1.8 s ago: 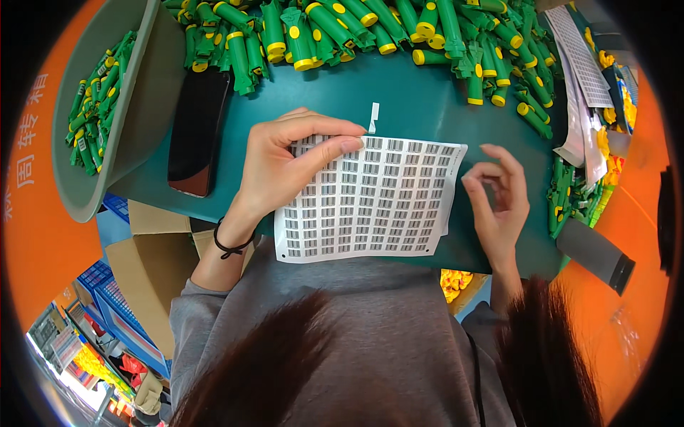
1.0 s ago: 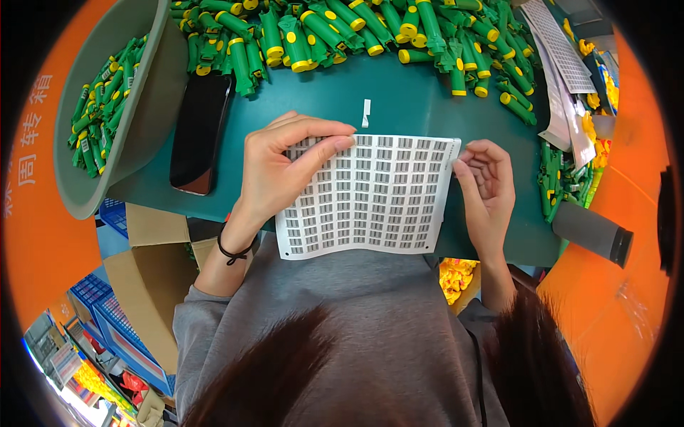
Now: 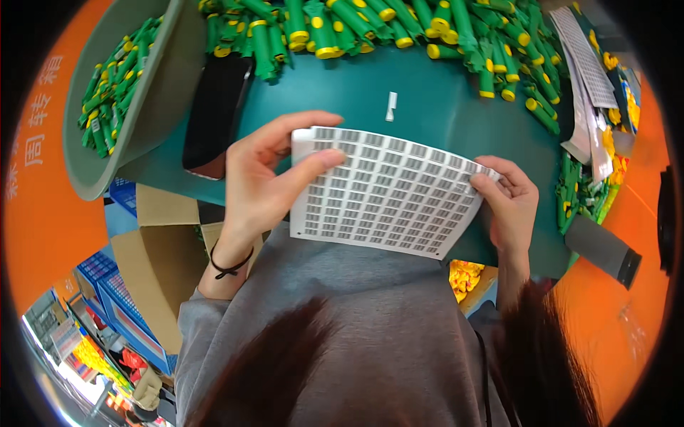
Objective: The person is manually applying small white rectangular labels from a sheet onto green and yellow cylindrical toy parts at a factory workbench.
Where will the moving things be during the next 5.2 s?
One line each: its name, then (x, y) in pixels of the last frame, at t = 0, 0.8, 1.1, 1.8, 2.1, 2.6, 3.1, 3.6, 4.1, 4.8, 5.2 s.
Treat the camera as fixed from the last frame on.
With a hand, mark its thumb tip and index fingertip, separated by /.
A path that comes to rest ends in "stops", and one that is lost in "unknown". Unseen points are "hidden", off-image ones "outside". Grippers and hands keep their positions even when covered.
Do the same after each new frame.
barcode label sheet: (383, 194) (386, 210) (377, 211) (382, 207) (375, 207) (382, 196) (380, 199) (381, 197) (379, 199) (376, 196) (374, 196)
left hand: (337, 156)/(335, 120) (373, 171)/(377, 147) (374, 172)/(382, 157) (385, 164)/(388, 144) (393, 156)/(397, 146) (399, 147)/(407, 132) (403, 164)/(404, 137) (385, 160)/(389, 134) (378, 161)/(394, 142) (360, 148)/(364, 128) (340, 147)/(337, 124)
right hand: (476, 178)/(478, 157) (459, 180)/(460, 155) (455, 192)/(451, 168) (461, 188)/(461, 175) (459, 177)/(465, 162) (457, 173)/(456, 152) (436, 167)/(435, 141) (433, 163)/(434, 135) (420, 162)/(417, 136) (406, 159)/(397, 126) (390, 154)/(378, 128)

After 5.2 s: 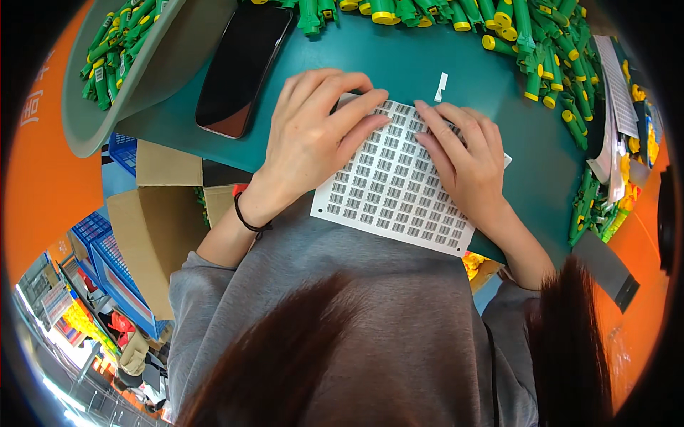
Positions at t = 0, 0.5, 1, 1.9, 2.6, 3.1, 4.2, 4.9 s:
green tube with yellow cap: (533, 77) (533, 77) (533, 77) (506, 130) (474, 145) (473, 145) hidden hidden
left hand: (377, 120)/(379, 94) (378, 121)/(390, 90) (469, 154)/(488, 147) (504, 152)/(522, 72) (494, 155)/(493, 144) (489, 154)/(487, 142) unknown
right hand: (425, 135)/(421, 106) (483, 177)/(497, 141) (475, 179)/(499, 147) (535, 143)/(527, 117) (489, 171)/(500, 134) (485, 172)/(499, 135) (525, 69)/(540, 57) (532, 150)/(524, 120)

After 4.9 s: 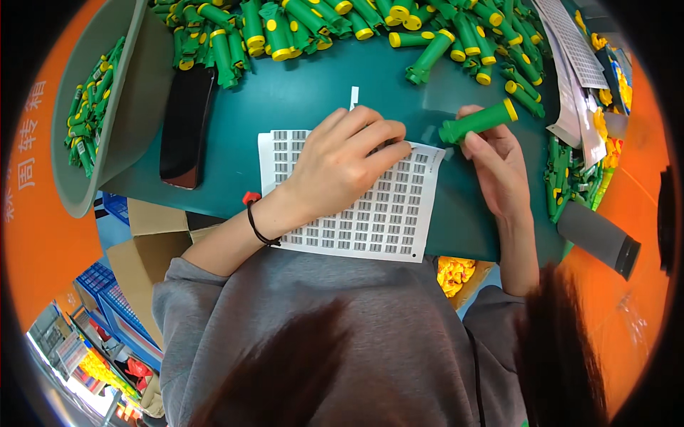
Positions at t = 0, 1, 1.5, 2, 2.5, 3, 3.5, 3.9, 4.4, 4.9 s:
green tube with yellow cap: (478, 121) (434, 149) (434, 152) (429, 154) (346, 136) hidden hidden hidden hidden hidden
green tube with yellow cap: (430, 57) (430, 57) (430, 57) (430, 57) (430, 57) (457, 75) (426, 121) (414, 143) (418, 146) (394, 142)
left hand: (386, 157)/(397, 148) (442, 155)/(441, 144) (442, 155)/(443, 145) (436, 157)/(435, 139) (356, 134)/(379, 115) (239, 90)/(230, 60) (388, 155)/(386, 148) (421, 146)/(419, 136) (423, 148)/(421, 137) (397, 135)/(397, 133)
right hand: (469, 134)/(459, 106) (443, 164)/(452, 131) (439, 169)/(449, 134) (435, 172)/(442, 133) (419, 157)/(424, 114) (459, 98)/(454, 70) (442, 142)/(445, 114) (431, 167)/(442, 128) (435, 167)/(447, 130) (429, 156)/(433, 115)

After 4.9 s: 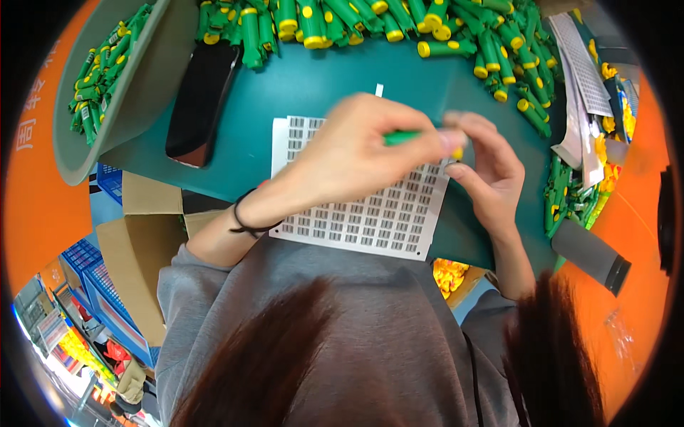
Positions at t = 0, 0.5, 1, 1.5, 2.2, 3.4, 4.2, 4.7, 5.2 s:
green tube with yellow cap: (419, 142) (64, 113) hidden hidden hidden hidden hidden hidden hidden
green tube with yellow cap: (447, 49) (454, 52) (438, 133) (431, 150) (429, 154) hidden hidden hidden hidden
green tube with yellow cap: hidden hidden hidden hidden hidden (463, 116) (411, 158) (416, 158) (80, 60)
left hand: (425, 135)/(421, 134) (349, 103)/(357, 86) (381, 130)/(381, 119) (433, 153)/(431, 144) (438, 146)/(432, 135) (359, 127)/(362, 114) (421, 160)/(418, 152) (430, 154)/(420, 143) (89, 49)/(113, 27)
right hand: (446, 160)/(456, 122) (458, 64)/(450, 43) (455, 156)/(459, 131) (447, 174)/(463, 139) (445, 182)/(463, 147) (476, 128)/(471, 104) (429, 177)/(438, 142) (434, 181)/(442, 144) (506, 90)/(512, 84)

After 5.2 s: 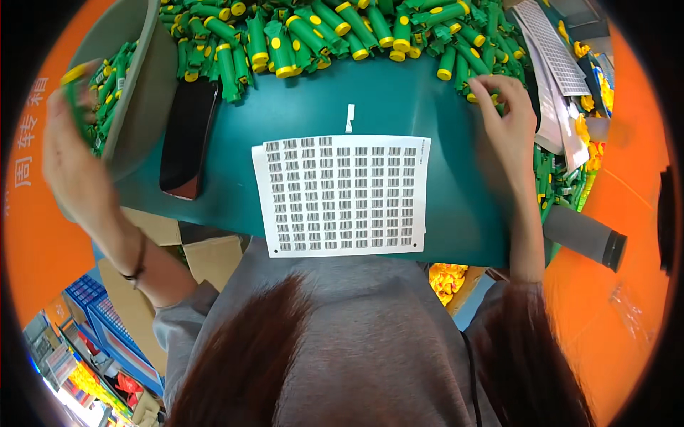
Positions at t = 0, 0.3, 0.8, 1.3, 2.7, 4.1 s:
green tube with yellow cap: (77, 101) (88, 173) hidden hidden hidden hidden
green tube with yellow cap: hidden (482, 65) (409, 155) (390, 164) (398, 170) (367, 168)
left hand: (85, 91)/(104, 68) (263, 105)/(264, 90) (324, 146)/(321, 139) (389, 163)/(387, 154) (409, 149)/(399, 179) (372, 174)/(387, 152)
right hand: (475, 90)/(481, 83) (479, 71)/(489, 59) (426, 153)/(421, 128) (408, 186)/(416, 148) (411, 194)/(427, 130) (421, 139)/(396, 138)

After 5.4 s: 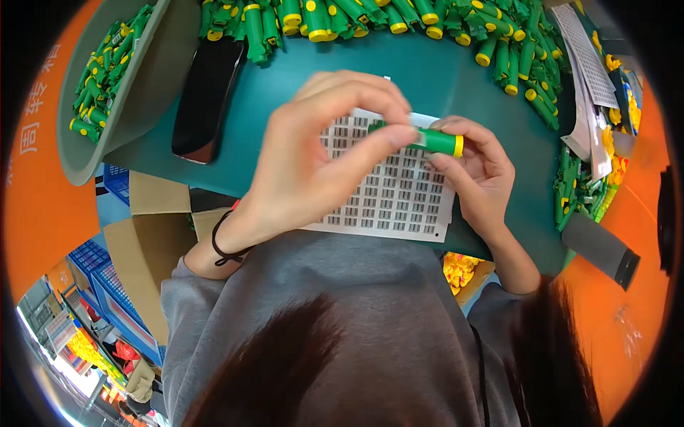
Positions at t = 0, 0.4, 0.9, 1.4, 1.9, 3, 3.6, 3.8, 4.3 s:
green tube with yellow cap: (419, 138) (427, 136) (419, 140) (424, 141) (425, 142) (279, 50) hidden hidden hidden
green tube with yellow cap: hidden hidden hidden hidden hidden hidden (455, 96) (417, 139) (404, 140)
left hand: (383, 127)/(382, 114) (428, 160)/(420, 88) (438, 146)/(436, 135) (438, 144)/(433, 135) (434, 143)/(428, 135) (248, 46)/(285, 62) (317, 112)/(318, 96) (318, 115)/(315, 103) (403, 141)/(403, 129)
right hand: (439, 158)/(444, 127) (455, 152)/(464, 118) (440, 169)/(452, 126) (440, 172)/(452, 129) (444, 165)/(454, 128) (473, 126)/(476, 90) (471, 113)/(450, 87) (433, 151)/(428, 120) (426, 166)/(438, 131)

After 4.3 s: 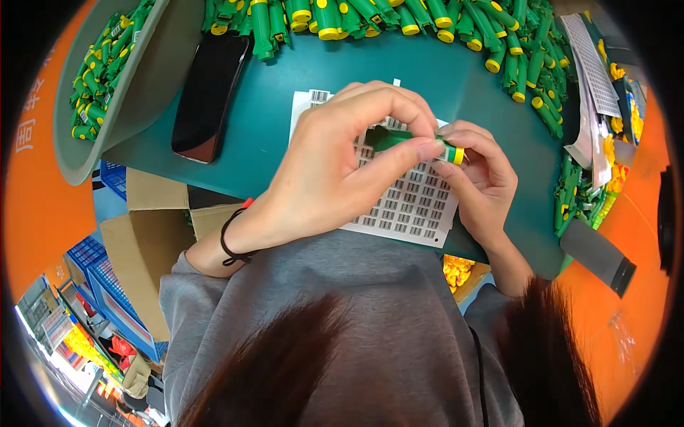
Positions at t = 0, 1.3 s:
left hand: (415, 147)/(416, 135) (439, 146)/(433, 138)

